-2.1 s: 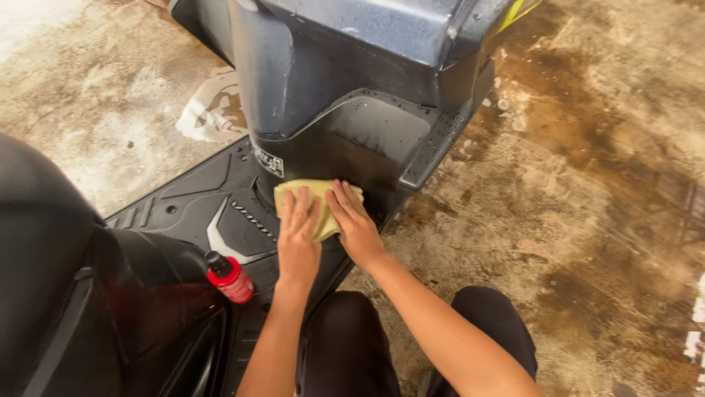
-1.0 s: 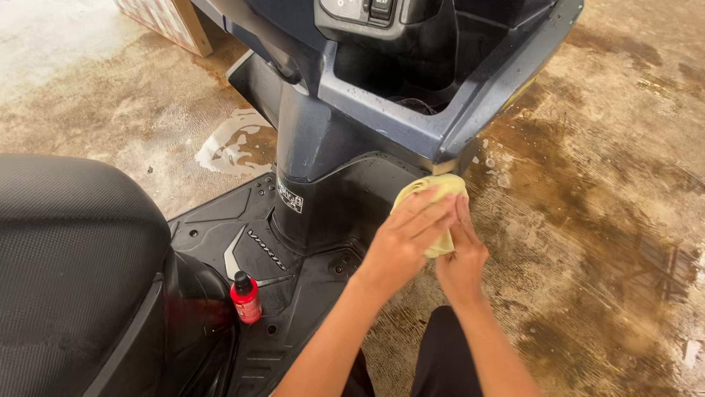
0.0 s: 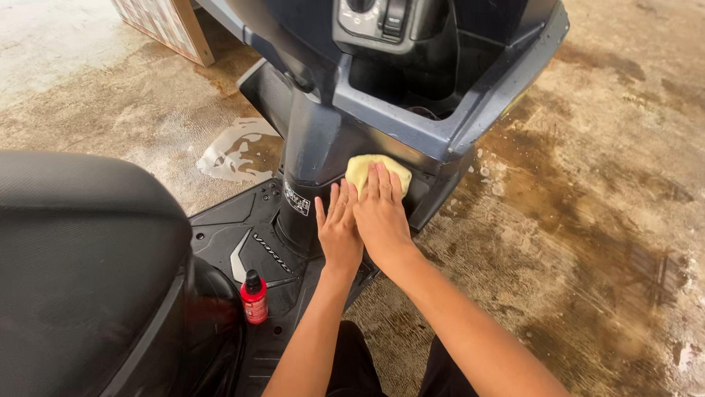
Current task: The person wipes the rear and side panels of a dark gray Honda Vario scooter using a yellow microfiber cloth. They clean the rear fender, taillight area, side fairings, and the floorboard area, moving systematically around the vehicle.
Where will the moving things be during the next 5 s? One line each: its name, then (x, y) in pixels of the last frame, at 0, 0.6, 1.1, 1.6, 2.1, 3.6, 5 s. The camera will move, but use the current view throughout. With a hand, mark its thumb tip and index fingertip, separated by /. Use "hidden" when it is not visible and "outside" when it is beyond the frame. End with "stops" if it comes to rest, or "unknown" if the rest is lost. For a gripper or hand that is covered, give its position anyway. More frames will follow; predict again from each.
yellow microfiber cloth: (377, 175) (367, 269) (357, 346) (346, 271) (366, 337) (319, 297) (307, 334)
left hand: (355, 213)/(352, 188) (375, 307)/(342, 251) (349, 337)/(345, 334) (321, 307)/(322, 290) (338, 325)/(332, 298) (303, 347)/(259, 322) (272, 330)/(275, 375)
right hand: (367, 214)/(362, 185) (389, 277)/(375, 255) (368, 351)/(363, 334) (353, 307)/(338, 282) (380, 328)/(377, 319) (357, 316)/(350, 253) (307, 309)/(321, 289)

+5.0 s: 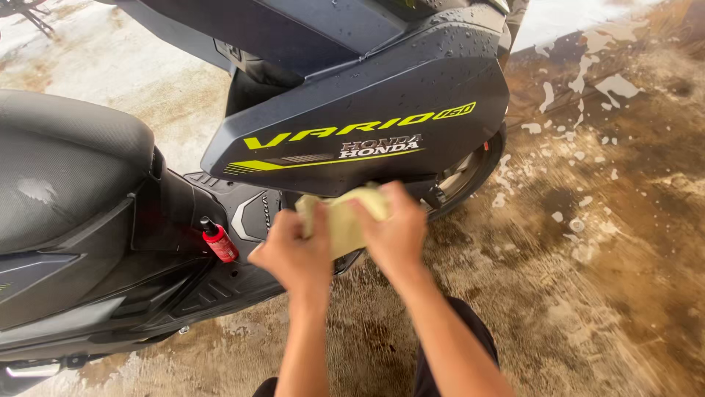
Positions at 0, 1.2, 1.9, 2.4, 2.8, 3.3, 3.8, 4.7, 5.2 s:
yellow microfiber cloth: (343, 219) (363, 243) (352, 223) (371, 232) (352, 264) (378, 246) (403, 210) (400, 202) (382, 199)
left hand: (318, 202)/(307, 236) (345, 243)/(339, 250) (334, 236)/(322, 260) (353, 246)/(339, 267) (340, 256)/(335, 270) (364, 253)/(361, 269) (381, 230)/(372, 242) (388, 197)/(382, 207) (368, 197)/(364, 210)
right hand: (351, 200)/(369, 191) (371, 234)/(379, 231) (369, 227)/(388, 232) (382, 235)/(399, 233) (364, 251)/(384, 253) (391, 242)/(407, 245) (415, 205)/(426, 209) (406, 196)/(417, 190) (386, 189)/(392, 187)

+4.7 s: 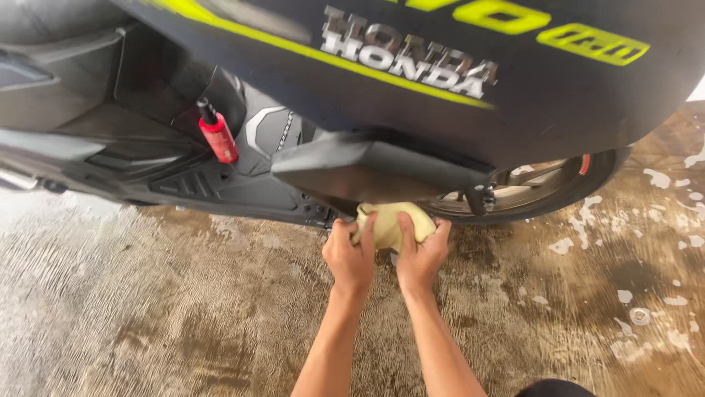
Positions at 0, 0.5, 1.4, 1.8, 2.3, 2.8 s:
yellow microfiber cloth: (390, 224) (372, 212) (346, 232) (372, 226) (370, 271) (454, 294)
left hand: (374, 211)/(360, 222) (353, 203)/(341, 218) (332, 228)/(327, 244) (353, 235)/(341, 247) (360, 273)/(350, 281) (425, 291)/(415, 293)
right hand: (402, 218)/(421, 214) (384, 200)/(393, 200) (361, 227)/(360, 233) (382, 217)/(383, 217) (385, 258)/(389, 261) (457, 273)/(457, 278)

